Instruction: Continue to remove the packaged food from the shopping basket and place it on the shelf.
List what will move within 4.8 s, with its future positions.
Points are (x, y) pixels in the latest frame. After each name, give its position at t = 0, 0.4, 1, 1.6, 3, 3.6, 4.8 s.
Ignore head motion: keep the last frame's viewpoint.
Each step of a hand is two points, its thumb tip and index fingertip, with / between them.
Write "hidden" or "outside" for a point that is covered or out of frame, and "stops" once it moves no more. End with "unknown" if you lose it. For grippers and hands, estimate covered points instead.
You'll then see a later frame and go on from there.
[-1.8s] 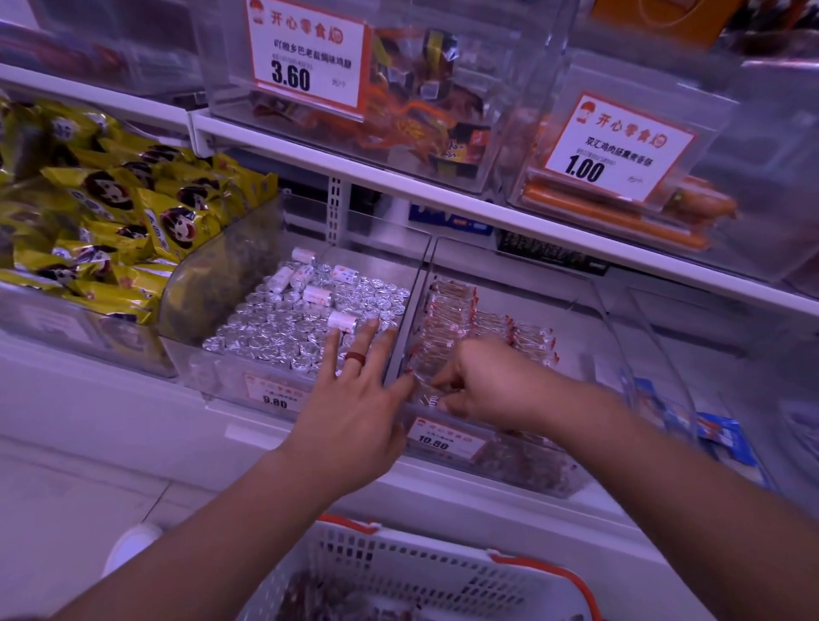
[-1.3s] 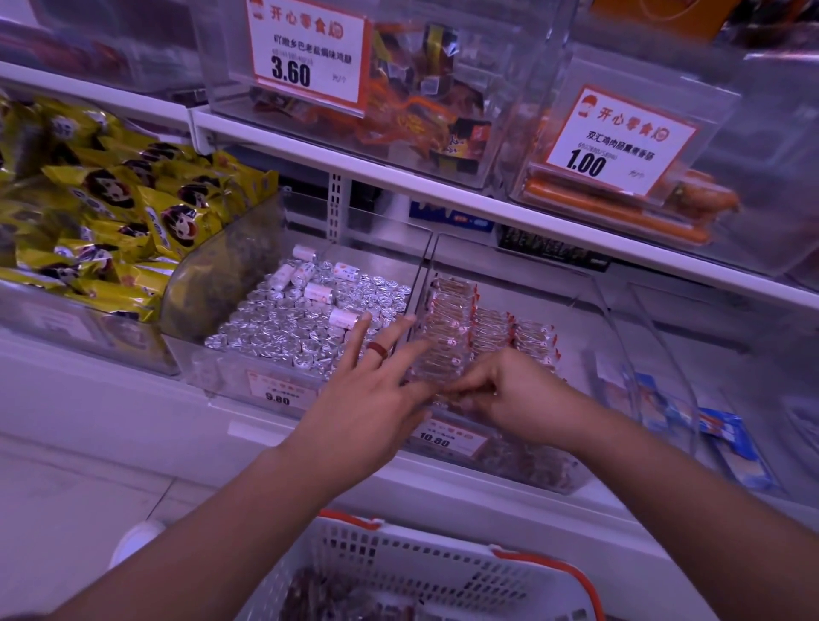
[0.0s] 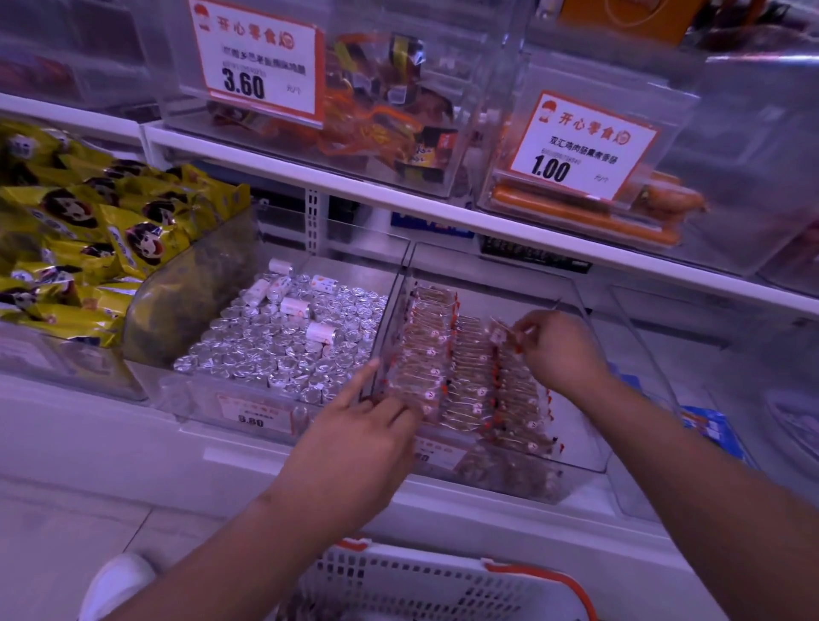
small clear-wrapped brown snack packet: (502, 334) (475, 308) stops
bunch of clear-wrapped snack packets: hidden hidden hidden hidden outside outside (435, 577)
left hand: (407, 443)/(414, 423) (406, 436)/(411, 414) (412, 432)/(415, 395) outside outside outside (443, 535)/(414, 496)
right hand: (520, 337)/(514, 341) (489, 309)/(492, 300) (509, 304)/(508, 302) outside outside outside (442, 605)/outside

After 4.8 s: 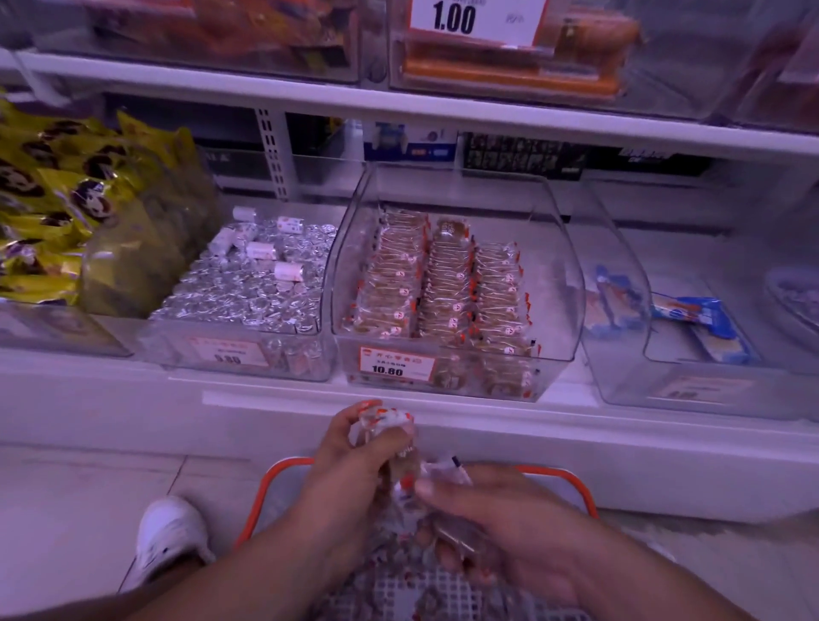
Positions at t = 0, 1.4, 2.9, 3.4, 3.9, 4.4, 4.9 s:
bunch of clear-wrapped snack packets: (407, 471) (405, 441) (424, 431) (450, 411) (475, 318) (450, 233) (440, 239)
left hand: (417, 436)/(392, 408) (408, 395)/(377, 374) (454, 439)/(439, 382) (487, 431)/(457, 348) (431, 310)/(409, 240) (330, 273)/(325, 237) (349, 287)/(330, 240)
right hand: (405, 489)/(404, 509) (443, 422)/(411, 418) (461, 437)/(438, 412) (477, 392)/(424, 388) (491, 296)/(453, 290) (440, 242)/(439, 221) (447, 254)/(442, 211)

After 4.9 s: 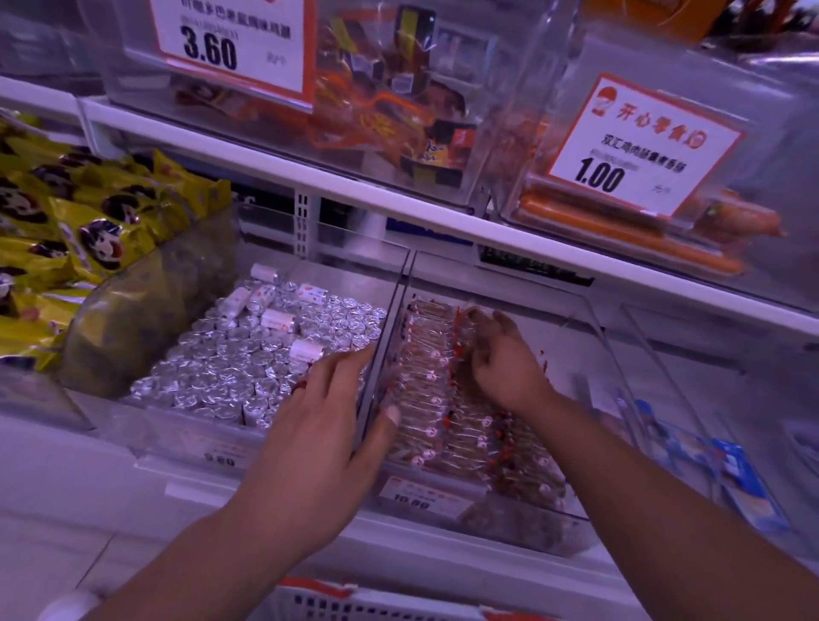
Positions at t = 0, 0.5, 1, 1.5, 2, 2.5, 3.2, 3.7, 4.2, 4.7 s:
left hand: (395, 407)/(378, 343) (396, 407)/(378, 338) (395, 411)/(378, 342) (396, 415)/(377, 345) (394, 415)/(375, 345) (390, 424)/(381, 350) outside outside outside outside
right hand: (476, 355)/(476, 308) (469, 357)/(474, 318) (466, 350)/(510, 309) (477, 355)/(488, 313) (477, 356)/(512, 309) (490, 350)/(500, 333) outside outside outside outside

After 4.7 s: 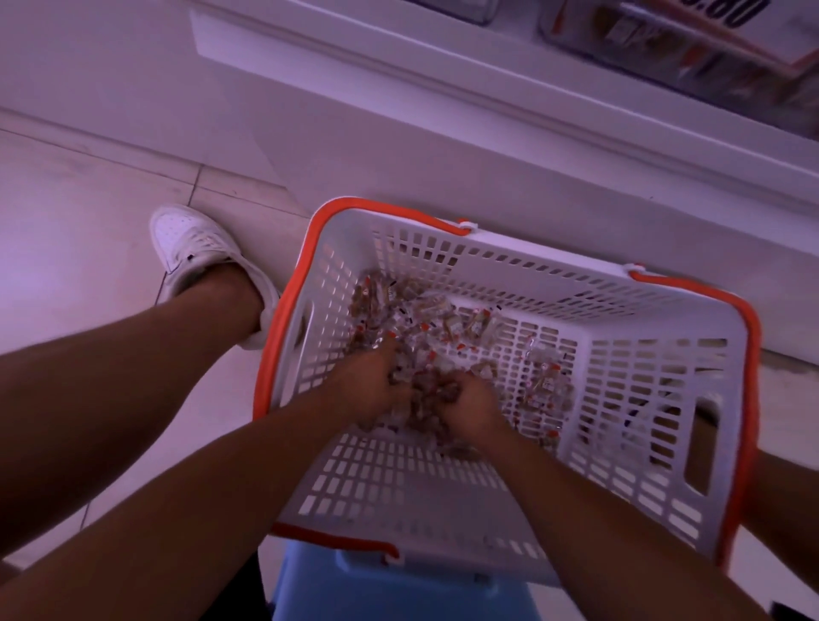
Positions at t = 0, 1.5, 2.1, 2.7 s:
bunch of clear-wrapped snack packets: (429, 394) (786, 227) (806, 246) hidden
left hand: (409, 386)/(407, 335) (762, 185)/outside outside unknown
right hand: (434, 401)/(434, 390) outside outside unknown

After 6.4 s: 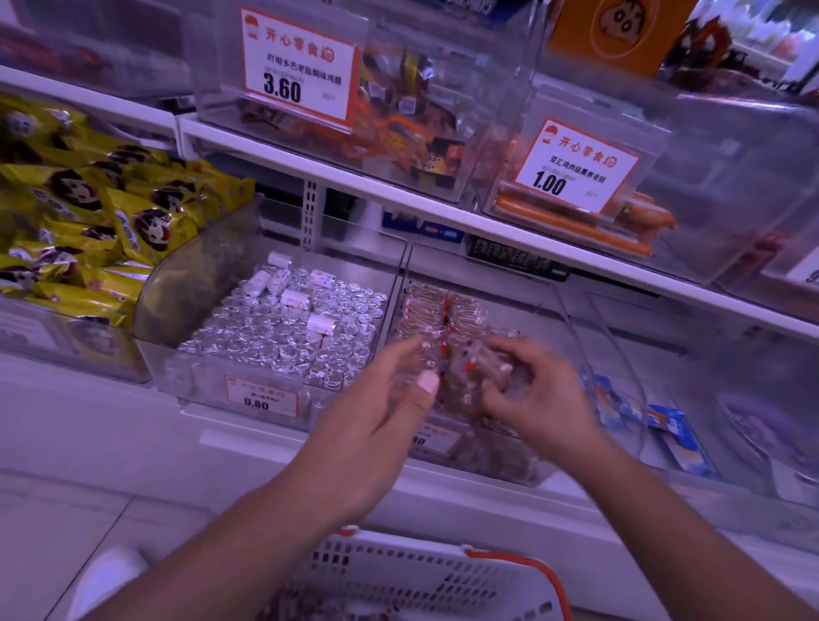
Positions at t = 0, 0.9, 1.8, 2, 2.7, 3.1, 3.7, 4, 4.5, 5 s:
bunch of clear-wrapped snack packets: hidden hidden hidden hidden hidden outside outside outside (410, 605) (448, 558)

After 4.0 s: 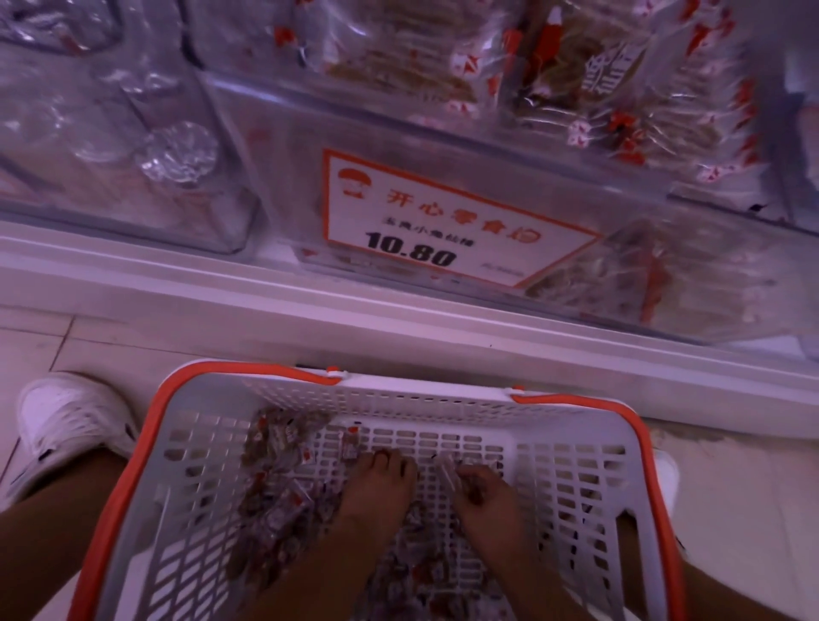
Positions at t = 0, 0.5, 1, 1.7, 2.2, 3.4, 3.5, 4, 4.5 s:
bunch of clear-wrapped snack packets: (438, 481) (429, 448) (508, 559) (528, 471) (569, 587) (559, 549) (555, 543) (517, 529) (586, 491)
left hand: (393, 483)/(399, 459) (422, 466)/(409, 448) (476, 484)/(477, 489) (479, 366)/(469, 353) (645, 500)/(614, 464) (572, 461)/(592, 407) (626, 549)/(603, 435) (515, 462)/(565, 460) (485, 405)/(517, 369)
right hand: (450, 486)/(449, 484) (465, 474)/(450, 449) outside/(643, 552) (655, 520)/(603, 420) (618, 530)/(647, 425) (632, 504)/(707, 363) (616, 498)/(604, 365) (560, 523)/(502, 410) (810, 464)/(678, 481)

